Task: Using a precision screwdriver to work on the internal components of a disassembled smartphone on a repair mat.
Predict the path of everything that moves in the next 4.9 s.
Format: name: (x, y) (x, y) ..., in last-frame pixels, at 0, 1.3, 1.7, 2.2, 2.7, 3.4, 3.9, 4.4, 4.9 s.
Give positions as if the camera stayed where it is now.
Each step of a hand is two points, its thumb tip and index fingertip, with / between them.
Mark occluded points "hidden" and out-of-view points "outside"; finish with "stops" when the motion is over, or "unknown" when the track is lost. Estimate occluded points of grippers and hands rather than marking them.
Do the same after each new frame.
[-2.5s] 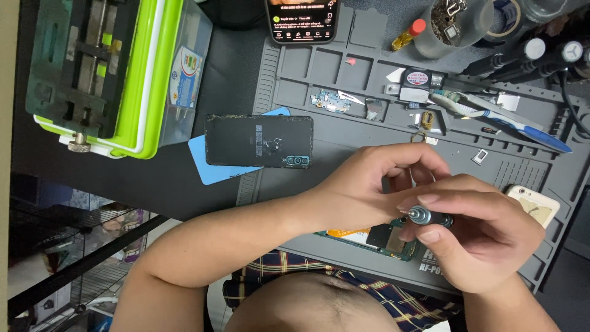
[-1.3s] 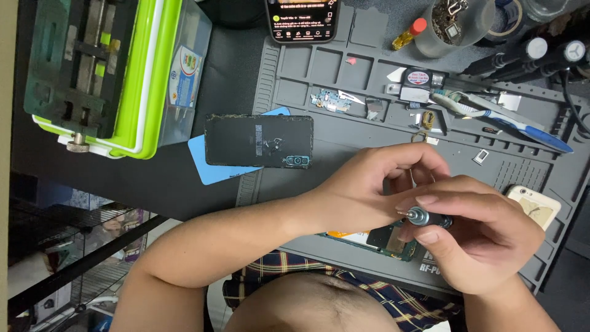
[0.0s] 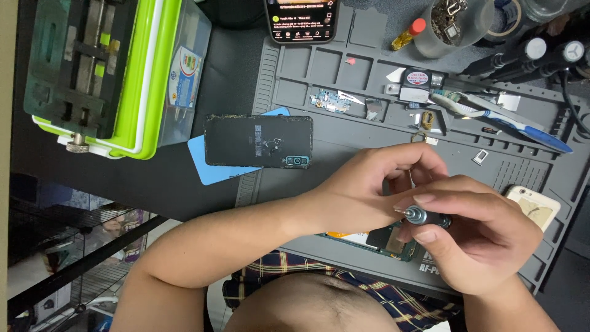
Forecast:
dark precision screwdriver with silver cap: (424, 217) (422, 216) (422, 215) (422, 216) (422, 216) (422, 216) (421, 215) (421, 214) (453, 201)
left hand: (438, 208)/(443, 187) (438, 202)/(440, 188) (438, 203)/(436, 190) (438, 202)/(440, 187) (438, 208)/(443, 186) (439, 207)/(446, 188) (441, 209)/(443, 189) (431, 210)/(430, 192) (439, 188)/(445, 169)
right hand: (421, 227)/(427, 201) (417, 226)/(425, 202) (417, 226)/(423, 200) (417, 226)/(423, 200) (417, 225)/(424, 202) (417, 225)/(423, 200) (416, 226)/(419, 200) (415, 225)/(421, 198) (475, 208)/(448, 176)

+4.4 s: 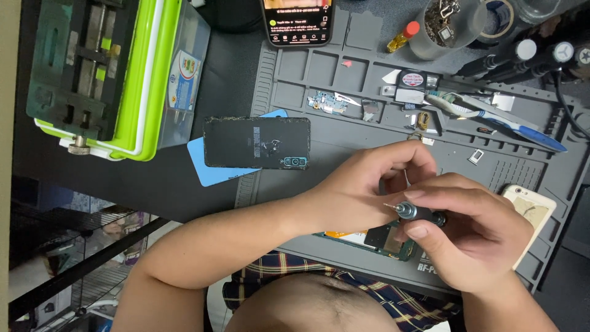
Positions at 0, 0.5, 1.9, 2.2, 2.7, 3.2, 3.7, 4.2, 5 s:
dark precision screwdriver with silver cap: (417, 212) (448, 199) (518, 217) (495, 219) (480, 220) (521, 224) (537, 221) (521, 224) (496, 216)
left hand: (426, 208)/(425, 190) (434, 186)/(439, 168) (423, 170)/(442, 157) (425, 172)/(443, 166) (426, 178)/(443, 172) stops
right hand: (411, 223)/(416, 196) (468, 205)/(443, 175) (462, 194)/(490, 229) (443, 205)/(471, 234) (465, 227)/(461, 238) outside/(503, 238) outside/(518, 233) (475, 197)/(494, 231) (455, 199)/(475, 228)

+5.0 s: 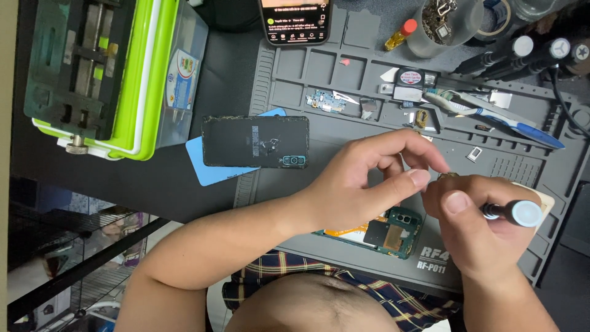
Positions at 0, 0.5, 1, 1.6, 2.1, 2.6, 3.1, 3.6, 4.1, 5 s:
dark precision screwdriver with silver cap: (493, 211) (472, 200) (450, 187) (447, 188) (447, 189) (447, 189) (446, 190) (447, 190) (442, 195) (485, 208)
left hand: (426, 177)/(443, 171) (419, 182)/(445, 163) (406, 181)/(443, 174) (406, 182)/(441, 175) (406, 181)/(442, 175) (405, 182)/(442, 176) (405, 184)/(440, 177) (406, 184)/(438, 179) (411, 189)/(437, 178) (418, 183)/(445, 144)
right hand: (452, 195)/(473, 224) (434, 189)/(460, 218) (421, 181)/(426, 207) (420, 183)/(423, 204) (419, 183)/(420, 204) (420, 185)/(422, 205) (419, 186)/(422, 205) (418, 185)/(422, 208) (418, 197)/(411, 213) (429, 194)/(463, 227)

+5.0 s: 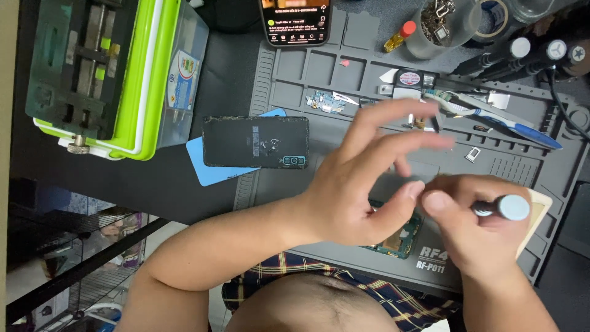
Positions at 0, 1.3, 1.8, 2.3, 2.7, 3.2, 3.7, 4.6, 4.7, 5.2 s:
dark precision screwdriver with silver cap: (485, 208) (482, 213) (479, 211) (473, 212) (467, 213) (461, 214) (465, 219) (460, 215) stops
left hand: (418, 184)/(446, 145) (422, 179)/(445, 114) (422, 184)/(456, 139) (429, 192)/(427, 176) (433, 192)/(430, 172) (426, 187)/(426, 181) (424, 190)/(424, 186) stops
right hand: (430, 195)/(463, 228) (559, 222)/(468, 230) (541, 222)/(466, 229) (438, 210)/(456, 227) (433, 210)/(448, 228) (436, 209)/(445, 231) (430, 222)/(444, 234) (430, 216)/(437, 232) stops

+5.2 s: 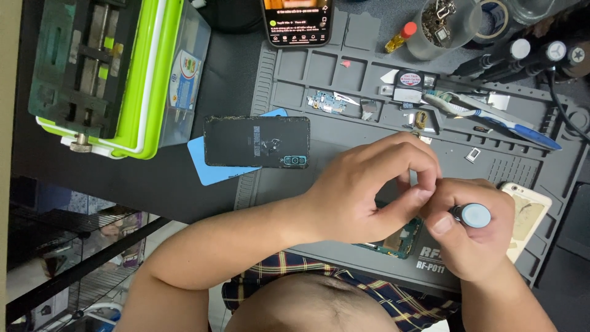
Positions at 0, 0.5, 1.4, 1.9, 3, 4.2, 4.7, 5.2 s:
dark precision screwdriver with silver cap: (460, 213) (464, 217) (466, 220) (467, 221) (459, 219) (514, 195) (524, 283) (495, 256)
left hand: (423, 189)/(428, 186) (422, 189)/(427, 189) (420, 188)/(428, 188) (419, 186)/(427, 189) (412, 189)/(426, 187) (414, 182)/(420, 184) (354, 275)/(358, 271) (363, 262)/(369, 251)
right hand: (434, 215)/(440, 231) (408, 217)/(453, 234) (551, 253)/(461, 235) (479, 219)/(461, 238) (413, 213)/(449, 235) (496, 184)/(466, 205) (554, 273)/(524, 279) (518, 286)/(498, 239)

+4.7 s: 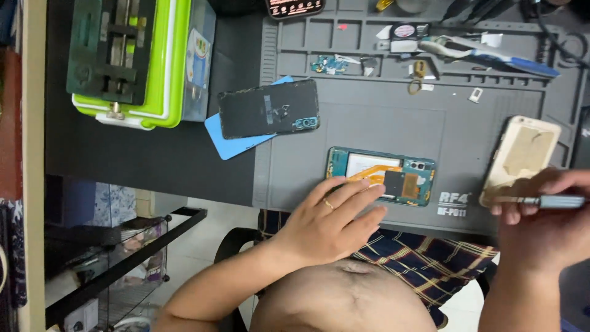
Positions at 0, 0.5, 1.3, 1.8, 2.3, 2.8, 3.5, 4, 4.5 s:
dark precision screwdriver with silver cap: (546, 201) (512, 178) (474, 177) (470, 177) (468, 176) (468, 177) (471, 182) (454, 186) (443, 178)
left hand: (377, 216)/(380, 211) (384, 207)/(388, 193) (382, 197)/(384, 191) (380, 199)/(384, 192) (381, 198)/(383, 192) stops
right hand: (574, 185)/(545, 198) (538, 194)/(514, 166) (466, 183)/(462, 158) (464, 179)/(457, 159) (463, 180)/(456, 162) (463, 179)/(455, 160) (465, 183)/(458, 161) (444, 185)/(441, 171) (425, 170)/(433, 161)

